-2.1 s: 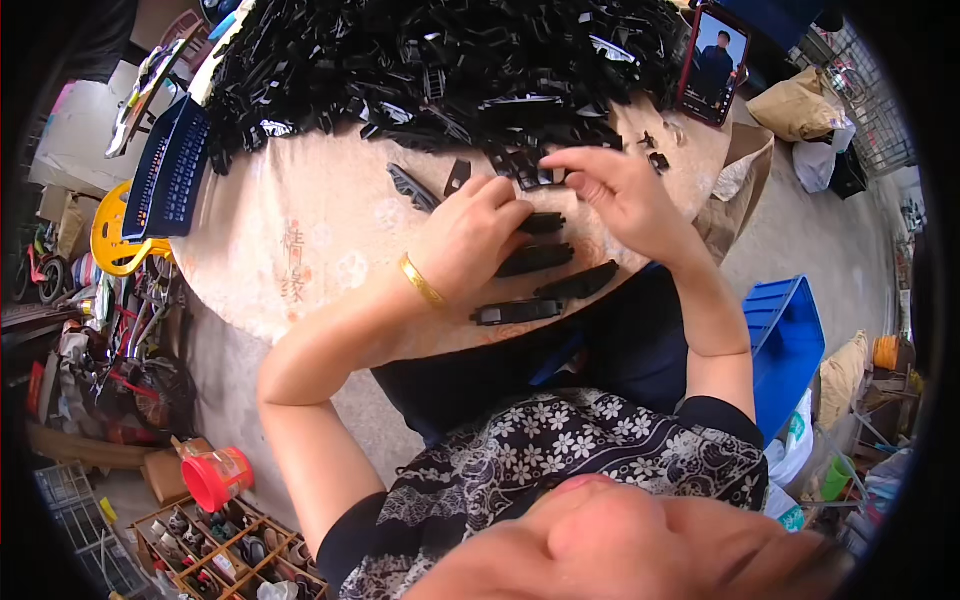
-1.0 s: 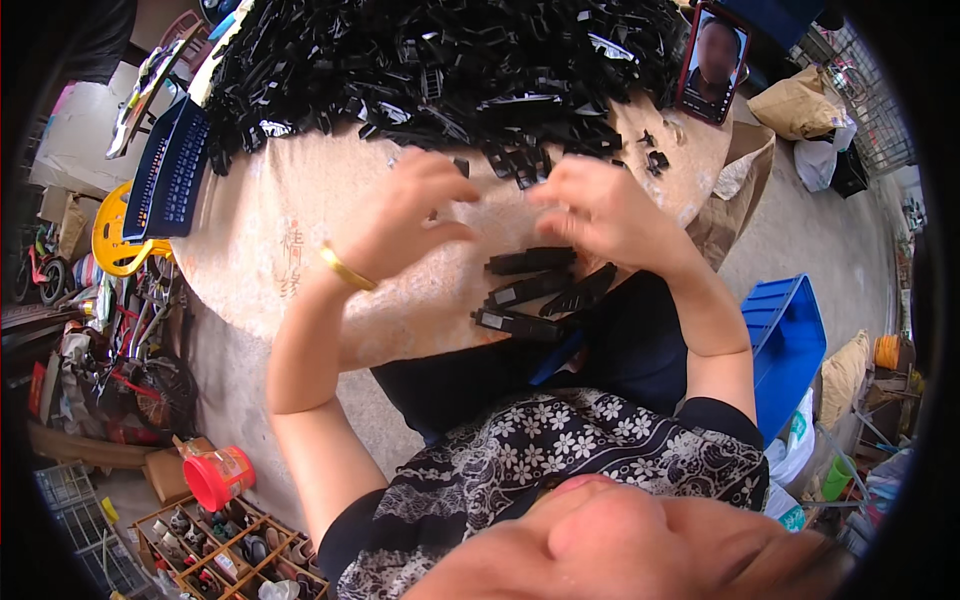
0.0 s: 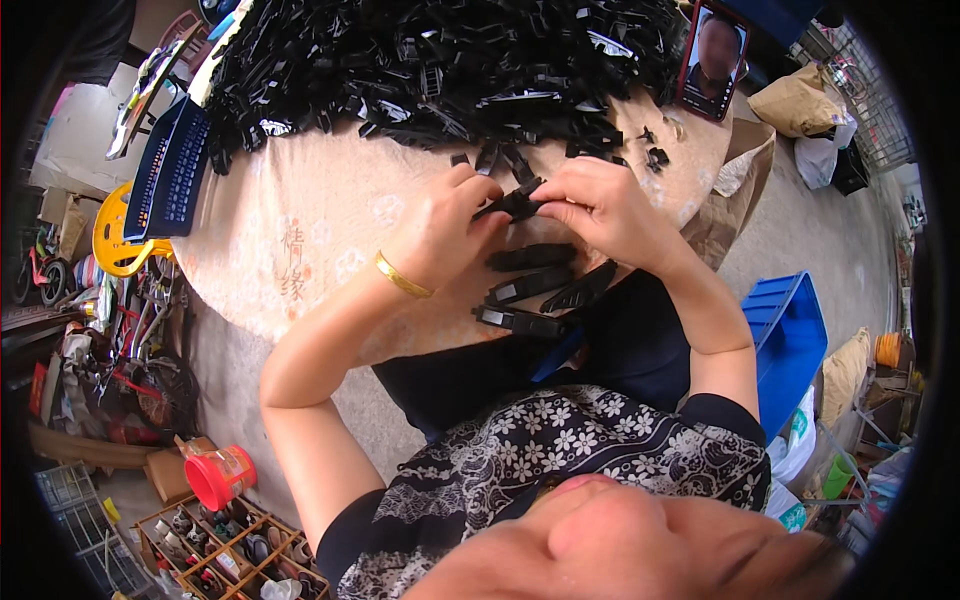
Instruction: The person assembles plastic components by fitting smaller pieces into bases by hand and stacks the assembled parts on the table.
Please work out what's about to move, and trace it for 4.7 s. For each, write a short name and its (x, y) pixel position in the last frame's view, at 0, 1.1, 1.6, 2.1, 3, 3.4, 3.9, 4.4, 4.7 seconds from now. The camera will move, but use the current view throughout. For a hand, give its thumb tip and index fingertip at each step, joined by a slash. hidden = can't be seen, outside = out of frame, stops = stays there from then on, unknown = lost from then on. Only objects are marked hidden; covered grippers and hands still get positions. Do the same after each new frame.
black plastic base: (507, 206) (519, 211) (523, 219) (543, 300) stops
black plastic base: hidden hidden hidden hidden (500, 196) (504, 196) (493, 182) (519, 219) (519, 219)
small black plastic insert: (530, 189) (540, 205) hidden hidden hidden hidden hidden hidden hidden
small black plastic insert: (461, 160) (461, 160) (461, 160) (461, 160) (461, 160) (461, 160) (487, 233) (557, 192) (571, 201)
left hand: (500, 217)/(497, 193) (523, 230)/(511, 204) (503, 232)/(500, 213) (418, 151)/(418, 125) (479, 202)/(482, 178) (485, 201)/(489, 180) (469, 200)/(463, 182) (467, 170)/(478, 149) (452, 150)/(463, 121)
right hand: (546, 210)/(541, 190) (560, 218)/(548, 186) (557, 223)/(555, 207) (521, 197)/(516, 162) (555, 198)/(546, 171) (539, 195)/(528, 175) (488, 248)/(501, 230) (571, 190)/(557, 180) (587, 199)/(557, 189)

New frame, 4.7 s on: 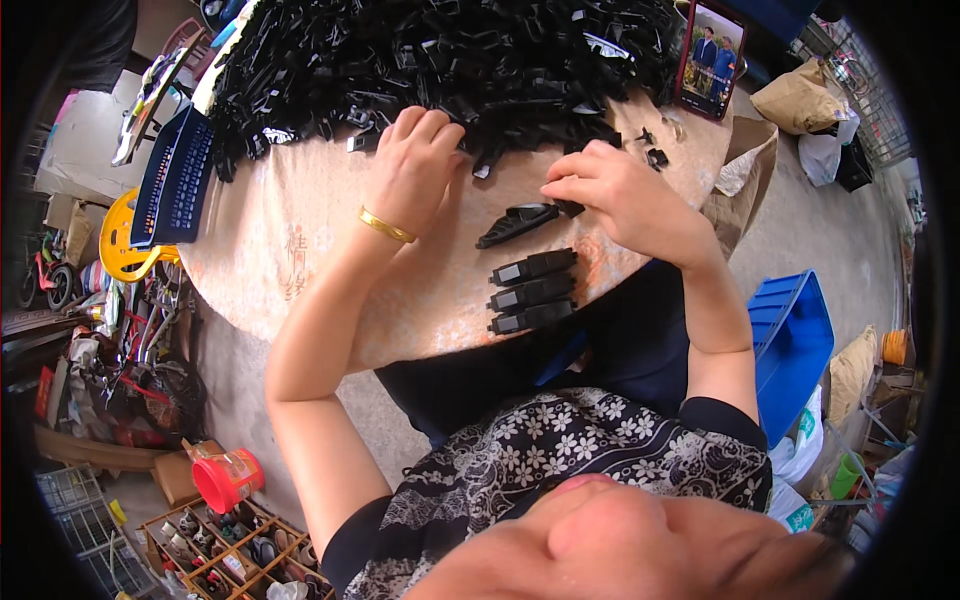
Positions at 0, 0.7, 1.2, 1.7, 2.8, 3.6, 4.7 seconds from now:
black plastic base: (519, 223) (508, 243) (526, 284) stops
black plastic base: hidden (471, 207) (486, 219) (504, 217) (549, 268) stops
small black plastic insert: (567, 206) (525, 226) (530, 198) hidden hidden hidden hidden
small black plastic insert: hidden hidden hidden hidden (557, 181) (548, 195) (526, 200)
left hand: (452, 156)/(461, 127) (467, 202)/(472, 191) (468, 221)/(464, 202) (494, 230)/(488, 211) (486, 213)/(492, 193) (497, 215)/(499, 197) (498, 198)/(493, 173)
right hand: (587, 203)/(556, 193) (535, 238)/(526, 208) (541, 211)/(533, 183) (535, 227)/(528, 206) (562, 196)/(552, 169) (561, 205)/(555, 181) (542, 201)/(528, 175)

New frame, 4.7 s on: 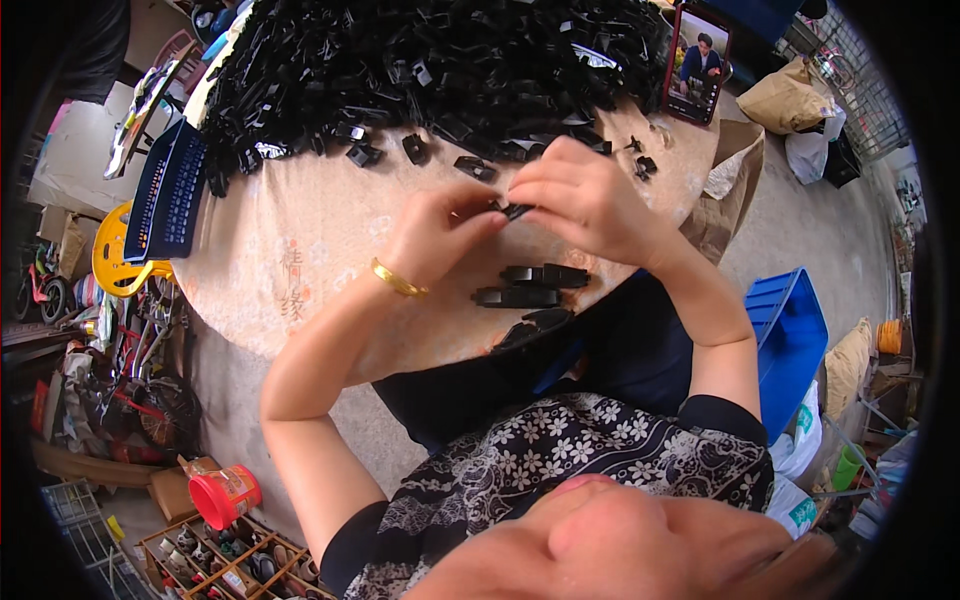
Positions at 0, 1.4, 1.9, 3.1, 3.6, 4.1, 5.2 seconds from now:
black plastic base: (507, 211) (511, 222) (517, 228) (528, 257) stops
black plastic base: hidden hidden hidden (494, 196) (501, 220) (511, 218) (526, 239)
small black plastic insert: (519, 210) (541, 216) hidden hidden hidden hidden hidden
small black plastic insert: hidden hidden hidden (560, 187) (567, 199) (547, 210) hidden
left hand: (492, 209)/(486, 184) (496, 235)/(494, 210) (500, 240)/(499, 225) (486, 205)/(475, 162) (478, 229)/(482, 207) (493, 236)/(487, 215) (448, 166)/(435, 134)
right hand: (535, 211)/(522, 185) (552, 228)/(543, 203) (544, 239)/(539, 219) (566, 188)/(545, 158) (580, 202)/(569, 177) (551, 219)/(551, 195) (534, 188)/(527, 165)

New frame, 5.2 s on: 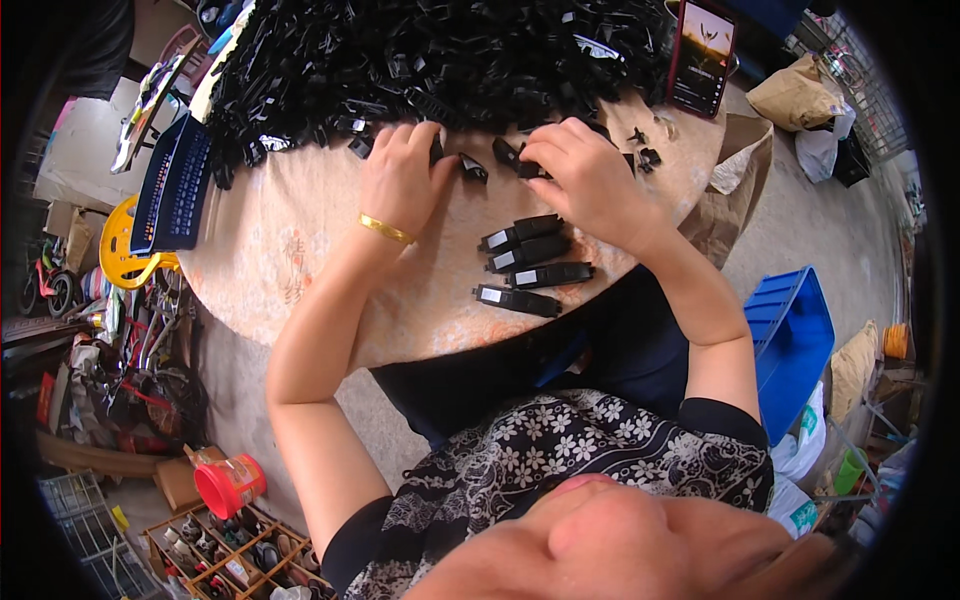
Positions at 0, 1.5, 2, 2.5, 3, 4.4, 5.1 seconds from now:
black plastic base: (437, 148) (504, 203) (503, 200) (519, 237) stops
black plastic base: hidden hidden hidden hidden (453, 138) (496, 200) (509, 215)
small black plastic insert: (530, 168) (533, 193) (543, 190) hidden hidden hidden hidden
small black plastic insert: hidden hidden hidden hidden (538, 175) (542, 187) (529, 210)
left hand: (449, 158)/(437, 126) (502, 215)/(498, 194) (497, 212)/(490, 194) (483, 185)/(491, 162) (445, 157)/(454, 135) (483, 205)/(485, 184) (498, 227)/(496, 211)
right hand: (535, 180)/(528, 157) (541, 205)/(531, 179) (561, 198)/(550, 175) (540, 197)/(530, 167) (549, 178)/(535, 161) (553, 207)/(542, 181) (542, 221)/(536, 205)

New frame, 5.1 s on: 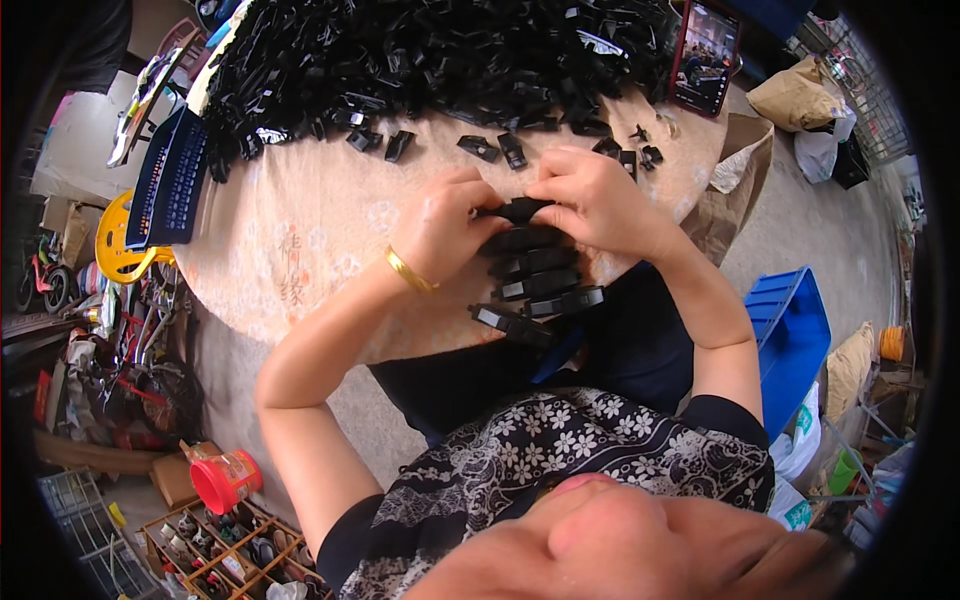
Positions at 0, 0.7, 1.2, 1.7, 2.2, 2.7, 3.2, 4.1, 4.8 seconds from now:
black plastic base: (511, 210) (526, 244) stops
black plastic base: hidden (460, 128) (515, 187) (511, 189) (520, 216) (524, 218) (529, 253) stops
black plastic base: hidden hidden hidden hidden hidden hidden hidden (498, 166) (501, 199)
small black plastic insert: hidden hidden (538, 163) (542, 182) hidden hidden hidden hidden hidden
left hand: (498, 223)/(496, 206) (439, 127)/(438, 111) (496, 200)/(494, 177) (492, 205)/(489, 184) (503, 226)/(498, 207) (506, 230)/(499, 211) (496, 177)/(489, 156) (478, 175)/(478, 148) (481, 213)/(478, 172)
right hand: (542, 217)/(536, 200) (542, 178)/(536, 155) (548, 177)/(534, 140) (554, 195)/(543, 173) (542, 208)/(537, 190) (492, 160)/(478, 152) (519, 108)/(523, 74) (602, 172)/(605, 145) (593, 160)/(596, 132)

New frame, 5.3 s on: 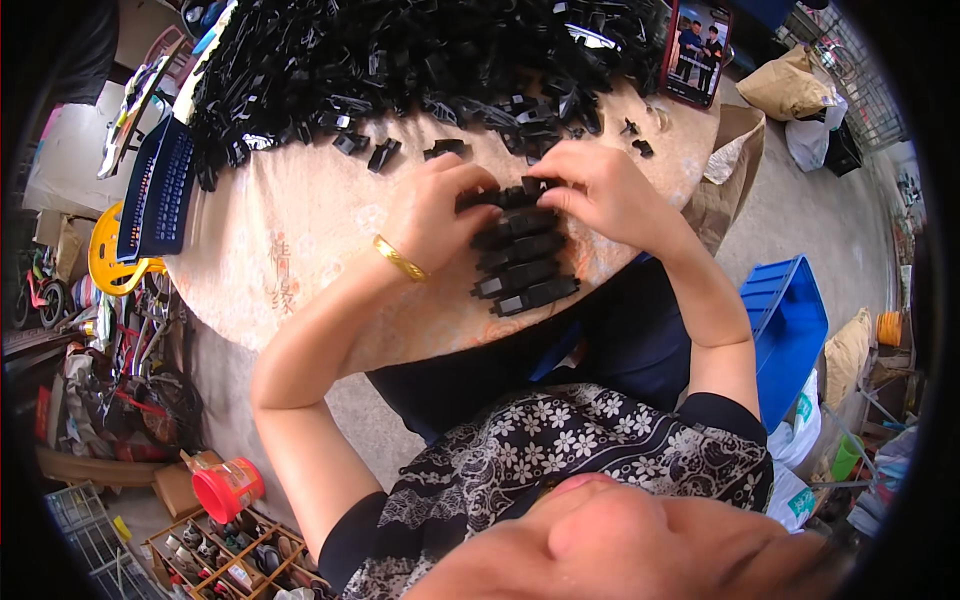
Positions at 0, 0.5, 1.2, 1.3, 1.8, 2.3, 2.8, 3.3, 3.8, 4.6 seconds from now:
black plastic base: (499, 198) (499, 200) (520, 229) stops
black plastic base: hidden hidden (490, 129) (500, 147) (497, 195) (509, 198) (528, 217) stops
black plastic base: hidden hidden hidden hidden hidden hidden (430, 124) (486, 177) (498, 192) (506, 205)
small black plastic insert: (537, 186) (519, 198) hidden hidden hidden hidden hidden hidden hidden hidden
small black plastic insert: hidden hidden (547, 152) (556, 157) (530, 181) (526, 195) hidden hidden hidden hidden
small black plastic insert: hidden hidden hidden hidden hidden hidden hidden (545, 164) (554, 171) (534, 191)
left hand: (488, 216)/(485, 192) (496, 213)/(483, 194) (465, 149)/(481, 123) (473, 167)/(488, 139) (497, 209)/(498, 184) (500, 211)/(496, 189) (445, 142)/(429, 101) (479, 186)/(493, 154) (480, 201)/(496, 177) (492, 222)/(493, 191)
right hand: (544, 205)/(535, 179) (531, 209)/(524, 191) (555, 171)/(542, 140) (565, 169)/(552, 140) (545, 191)/(525, 160) (548, 204)/(538, 183) (524, 178)/(529, 154) (553, 168)/(541, 153) (557, 190)/(555, 164) (549, 204)/(536, 179)

